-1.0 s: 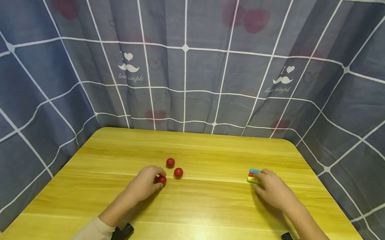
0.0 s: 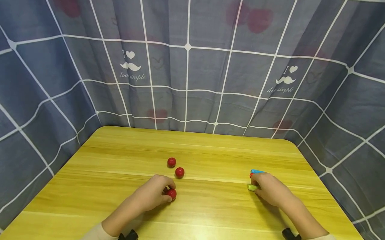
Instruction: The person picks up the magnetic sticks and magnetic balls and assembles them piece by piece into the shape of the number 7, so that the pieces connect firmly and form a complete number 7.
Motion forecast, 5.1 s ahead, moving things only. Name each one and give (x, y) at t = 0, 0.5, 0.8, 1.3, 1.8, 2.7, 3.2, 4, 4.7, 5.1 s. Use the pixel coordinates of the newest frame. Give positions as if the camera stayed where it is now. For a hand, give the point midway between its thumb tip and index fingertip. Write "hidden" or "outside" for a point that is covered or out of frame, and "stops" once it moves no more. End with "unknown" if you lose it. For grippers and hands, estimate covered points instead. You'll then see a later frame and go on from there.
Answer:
red magnetic ball: (171, 194) (174, 195) (174, 196) (175, 196) stops
lime green magnetic stick: (254, 188) (246, 189) (239, 190) (230, 191) (222, 192) (210, 197) (204, 198) (197, 199) (191, 198) (190, 198)
left hand: (172, 198) (174, 198) (175, 199) (177, 200) (179, 200) (181, 202) (181, 202) stops
right hand: (255, 192) (247, 192) (240, 193) (228, 195) (220, 195) (209, 201) (203, 201) (197, 202) (191, 201) (191, 201)

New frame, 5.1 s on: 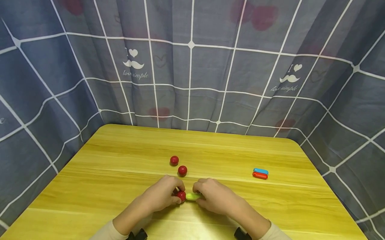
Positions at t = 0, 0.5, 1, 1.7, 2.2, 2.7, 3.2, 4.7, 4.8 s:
red magnetic ball: (182, 171) (182, 171) (182, 171) (182, 171) (183, 171) (187, 175) (196, 179) (210, 194) (210, 195)
right hand: (195, 200) (201, 189) (197, 178) (185, 170) (181, 174) (183, 178) (192, 183) (205, 198) (206, 200)

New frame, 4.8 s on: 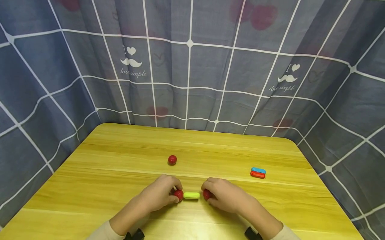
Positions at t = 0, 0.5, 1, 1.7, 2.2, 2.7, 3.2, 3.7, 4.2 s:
red magnetic stick: (257, 175) (257, 175) (257, 175) (257, 175) (257, 175) (255, 175) (255, 177) (254, 182) (248, 189)
right hand: (204, 199) (203, 202) (203, 199) (229, 178) (252, 176) (256, 180) (255, 181) (254, 187) (247, 194)

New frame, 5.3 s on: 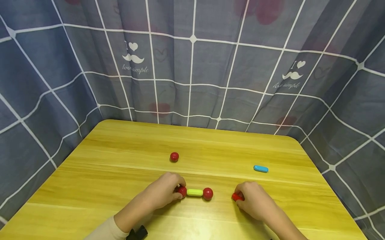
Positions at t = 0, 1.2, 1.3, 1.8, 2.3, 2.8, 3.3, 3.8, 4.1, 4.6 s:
red magnetic stick: (238, 197) (229, 205) (228, 206) (213, 214) (205, 211) (205, 207) (205, 208) stops
right hand: (236, 203) (227, 209) (225, 210) (213, 216) (205, 214) (206, 211) (206, 213) (211, 212) (219, 203) (236, 182)

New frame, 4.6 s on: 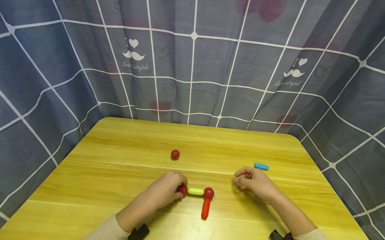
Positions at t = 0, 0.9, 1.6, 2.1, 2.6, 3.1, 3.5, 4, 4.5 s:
blue magnetic stick: (262, 167) (260, 166) (260, 169) (258, 174) (254, 179) (250, 182) (246, 189) (237, 199) (229, 209)
right hand: (236, 179) (257, 164) (256, 171) (255, 177) (250, 182) (247, 185) (242, 190) (234, 198) (225, 209)

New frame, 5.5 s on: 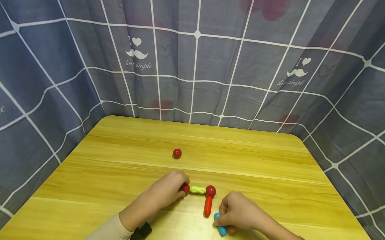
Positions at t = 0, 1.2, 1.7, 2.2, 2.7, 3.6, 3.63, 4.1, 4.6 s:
blue magnetic stick: (220, 224) (204, 227) stops
right hand: (218, 227) (205, 233) (218, 200) (212, 178) (199, 168) (181, 155) (180, 154) (176, 156) (180, 159)

